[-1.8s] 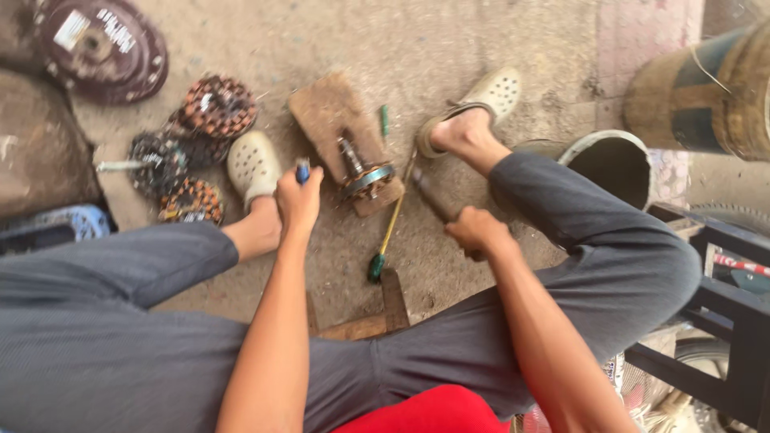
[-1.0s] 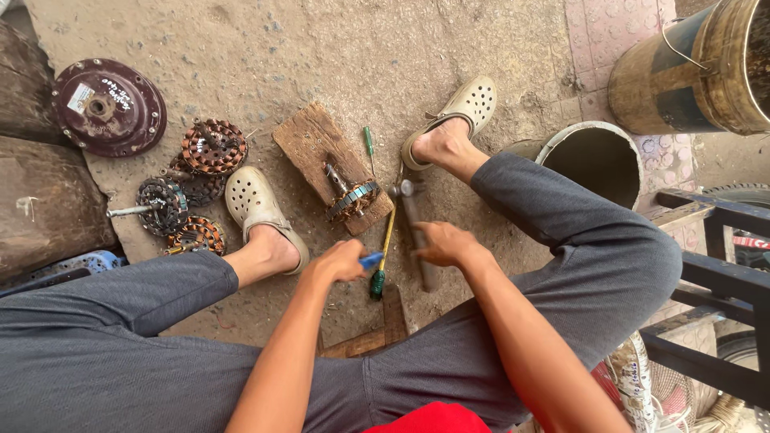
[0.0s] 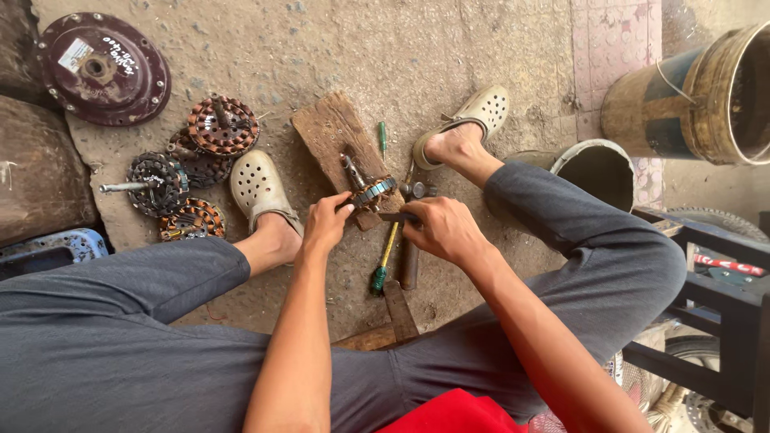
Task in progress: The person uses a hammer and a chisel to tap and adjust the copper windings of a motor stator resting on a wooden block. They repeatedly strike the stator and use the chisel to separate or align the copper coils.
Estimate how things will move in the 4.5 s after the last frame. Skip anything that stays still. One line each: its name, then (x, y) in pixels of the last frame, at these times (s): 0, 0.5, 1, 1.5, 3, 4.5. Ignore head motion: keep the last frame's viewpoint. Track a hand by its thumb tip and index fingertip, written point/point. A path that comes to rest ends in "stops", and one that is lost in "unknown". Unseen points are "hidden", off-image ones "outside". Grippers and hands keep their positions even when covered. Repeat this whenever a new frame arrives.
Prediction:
blue-handled chisel: (399, 218) hidden hidden hidden (402, 231) (402, 236)
left hand: (349, 206)/(345, 191) (358, 210)/(353, 197) (360, 208)/(360, 198) (360, 210)/(358, 200) (339, 190)/(336, 196) (330, 186)/(334, 185)
right hand: (406, 226)/(402, 211) (368, 198)/(369, 199) (349, 201)/(349, 198) (359, 207)/(359, 202) (411, 242)/(403, 233) (408, 243)/(407, 223)

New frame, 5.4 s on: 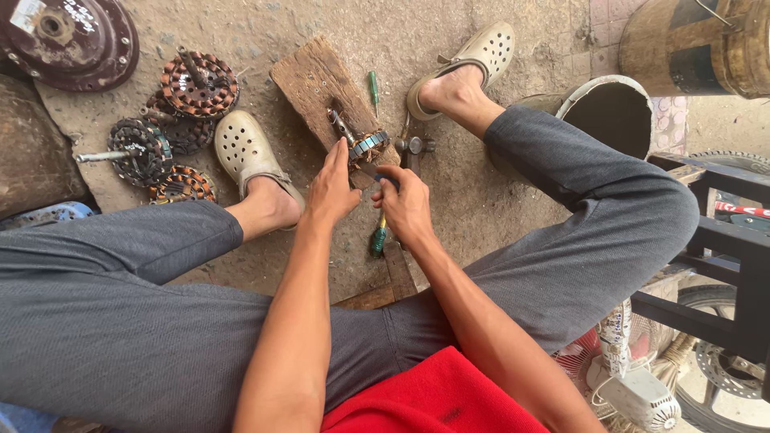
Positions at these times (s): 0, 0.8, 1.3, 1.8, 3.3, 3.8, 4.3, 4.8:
ball-peen hammer with wooden handle: (413, 164) (413, 164) (413, 164) (413, 164) (423, 145) (433, 185) (434, 178) (432, 188)
blue-handled chisel: (374, 174) (380, 179) (382, 175) (375, 176) (361, 166) (366, 171) (369, 166) (372, 161)
motor stator with blue rim and shaft: (367, 147) (365, 145) (373, 140) (366, 137) (372, 124) (375, 133) (377, 126) (378, 135)
left hand: (356, 193)/(339, 136) (362, 189)/(335, 137) (363, 176)/(345, 132) (356, 164)/(345, 132) (363, 148)/(358, 120) (366, 162)/(364, 128) (360, 165)/(368, 125) (369, 157)/(367, 127)
right hand: (383, 179)/(377, 169) (386, 175)/(383, 170) (380, 175)/(376, 171) (374, 176)/(374, 165) (423, 158)/(433, 176) (457, 212)/(479, 196) (459, 216)/(469, 188) (461, 222)/(482, 207)

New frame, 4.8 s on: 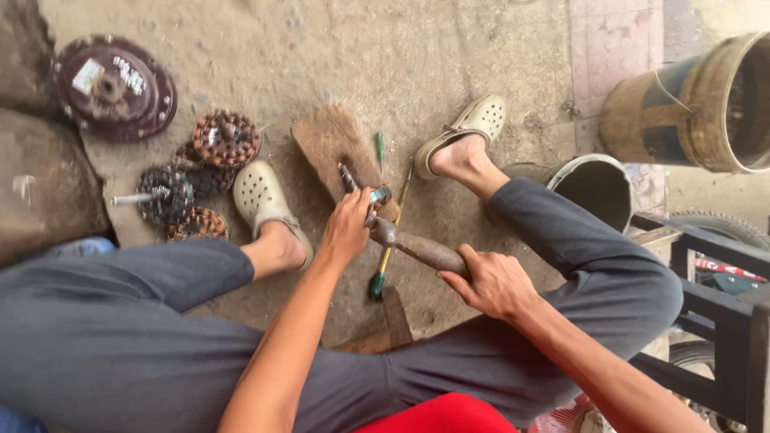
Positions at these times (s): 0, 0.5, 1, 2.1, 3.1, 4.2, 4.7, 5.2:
ball-peen hammer with wooden handle: (423, 249) (434, 247) (406, 261) (487, 220) (425, 251) (402, 258) (424, 247) (452, 231)
blue-handled chisel: (369, 218) (370, 215) hidden (336, 219) hidden hidden hidden (311, 206)
motor stator with blue rim and shaft: (375, 195) (375, 196) (370, 213) (368, 201) (369, 195) (367, 204) stops
left hand: (367, 213)/(366, 187) (365, 223)/(364, 194) (362, 222)/(368, 192) (347, 215)/(345, 212) (361, 217)/(349, 192) (371, 221)/(360, 195) (366, 226)/(359, 198) (330, 190)/(338, 193)
right hand: (449, 281)/(470, 267) (443, 284)/(454, 271) (427, 282)/(452, 269) (483, 236)/(471, 252) (441, 277)/(451, 254) (425, 289)/(444, 269) (434, 281)/(459, 272) (454, 251)/(465, 267)

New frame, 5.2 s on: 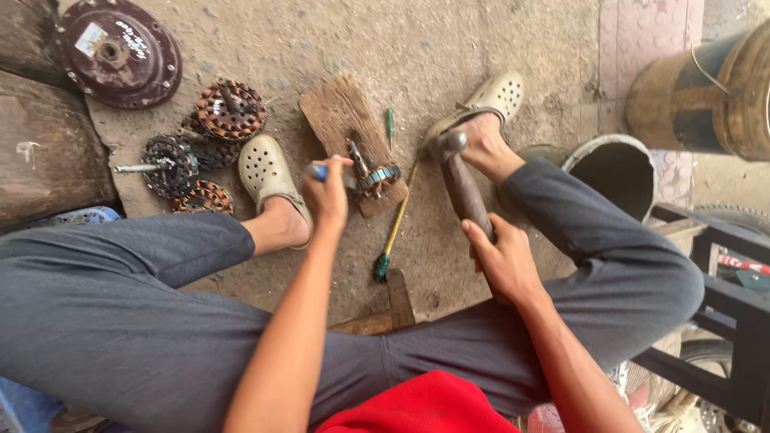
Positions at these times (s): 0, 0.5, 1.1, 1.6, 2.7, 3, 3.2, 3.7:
ball-peen hammer with wooden handle: (466, 202) (472, 189) (464, 187) (463, 183) (447, 173) (439, 175) (443, 179) (428, 194)
blue-handled chisel: (321, 173) (335, 181) (359, 189) (357, 188) (326, 166) (299, 168) (299, 165) (390, 224)
left hand: (341, 157)/(350, 161) (348, 178)/(353, 174) (367, 184)/(362, 177) (366, 178)/(362, 163) (322, 148)/(340, 155) (290, 146)/(314, 162) (292, 144)/(314, 163) (386, 244)/(377, 241)
right hand: (467, 224)/(477, 242) (469, 211)/(477, 233) (463, 211)/(471, 230) (462, 208)/(470, 226) (448, 203)/(467, 209) (448, 201)/(464, 200) (449, 204)/(462, 193) (394, 236)/(382, 216)

